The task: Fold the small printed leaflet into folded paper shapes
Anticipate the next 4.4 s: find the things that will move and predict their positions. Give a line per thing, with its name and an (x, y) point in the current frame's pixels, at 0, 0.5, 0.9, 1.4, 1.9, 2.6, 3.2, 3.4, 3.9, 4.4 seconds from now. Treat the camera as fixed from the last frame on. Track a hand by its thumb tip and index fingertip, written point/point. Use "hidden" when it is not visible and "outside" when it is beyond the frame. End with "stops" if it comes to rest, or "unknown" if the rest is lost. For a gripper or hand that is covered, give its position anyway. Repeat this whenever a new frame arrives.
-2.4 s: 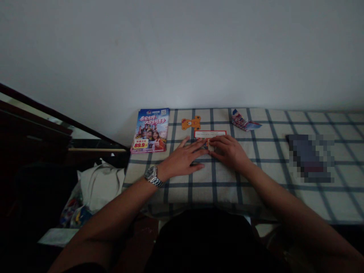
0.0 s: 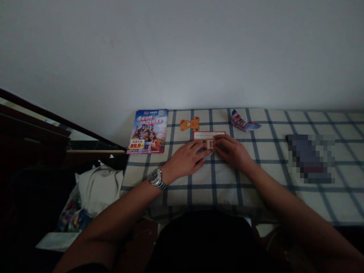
left hand: (204, 160)/(212, 151) (206, 161)/(212, 152) (206, 160)/(213, 152) (207, 161)/(213, 152) (206, 160)/(214, 152) (206, 154)/(208, 143) (207, 152)/(210, 141) (207, 154)/(210, 139) (207, 155)/(211, 143) (208, 157)/(211, 144)
right hand: (216, 148)/(214, 148) (215, 150)/(214, 149) (219, 146)/(217, 147) (228, 138)/(229, 141) (225, 140)/(224, 140) (219, 150)/(216, 150) (218, 149)/(213, 145) (217, 151)/(211, 146) stops

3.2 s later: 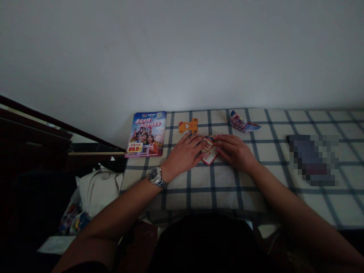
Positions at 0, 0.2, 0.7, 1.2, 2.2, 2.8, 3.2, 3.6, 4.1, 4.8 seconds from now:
left hand: (206, 154)/(208, 143) (206, 156)/(208, 141) (206, 157)/(209, 145) (207, 159)/(210, 146) (205, 154)/(209, 148) (204, 147)/(206, 143) (205, 147)/(208, 144) (207, 151)/(209, 146) (210, 158)/(209, 148) (204, 157)/(206, 149)

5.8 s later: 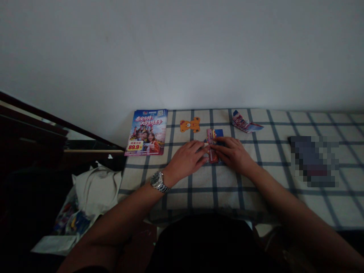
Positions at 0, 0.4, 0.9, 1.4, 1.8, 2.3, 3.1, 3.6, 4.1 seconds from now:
right hand: (217, 153)/(210, 147) (218, 152)/(213, 147) (218, 152)/(212, 147) (221, 151)/(214, 147) (220, 150)/(215, 148) (218, 143)/(217, 144) (217, 151)/(215, 147) (219, 160)/(215, 152) (220, 157)/(217, 152)

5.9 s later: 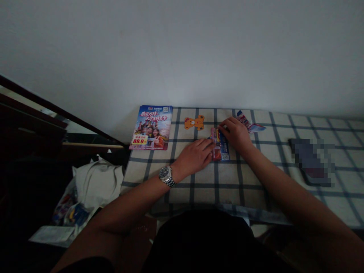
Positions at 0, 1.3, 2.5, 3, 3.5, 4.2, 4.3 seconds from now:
small folded printed leaflet: (218, 144) (218, 145) (210, 145) (212, 143) (214, 142) (215, 138) (215, 139)
left hand: (212, 154)/(215, 146) (211, 154)/(215, 145) (209, 151)/(211, 143) (206, 153)/(208, 146) (207, 148)/(207, 144) (204, 142)/(206, 132) (206, 146)/(209, 138)
right hand: (220, 128)/(219, 129) (220, 150)/(217, 141) (220, 151)/(216, 145) (224, 149)/(219, 146) (227, 145)/(224, 143) (225, 142)/(224, 133) (225, 142)/(224, 133)

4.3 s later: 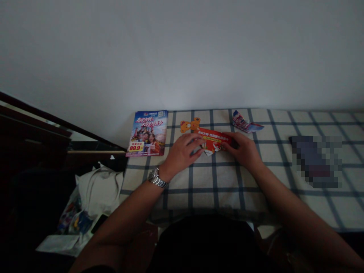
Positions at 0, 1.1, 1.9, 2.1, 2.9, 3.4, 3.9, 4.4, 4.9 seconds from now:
small folded printed leaflet: (212, 141) (210, 143) (212, 142) (212, 142) (207, 147) (209, 145) stops
left hand: (203, 150)/(206, 141) (210, 162)/(214, 153) (204, 153)/(205, 145) (206, 156)/(208, 146) (208, 160)/(206, 148) (206, 154)/(208, 149) (203, 153)/(204, 150) (202, 148)/(204, 143) (203, 150)/(208, 147)
right hand: (222, 144)/(222, 134) (219, 151)/(215, 148) (218, 155)/(213, 153) (216, 157)/(212, 155) (217, 156)/(212, 151) (215, 156)/(211, 152) (218, 151)/(214, 149) (214, 145)/(212, 144) (214, 145)/(210, 142)

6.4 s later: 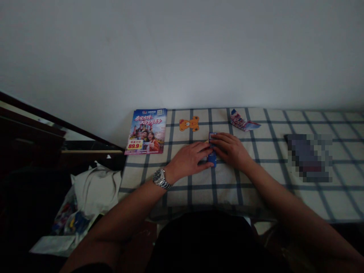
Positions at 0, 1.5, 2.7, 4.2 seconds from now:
left hand: (214, 165)/(214, 152) (201, 159)/(212, 153) (204, 158)/(212, 151) (207, 157)/(213, 149)

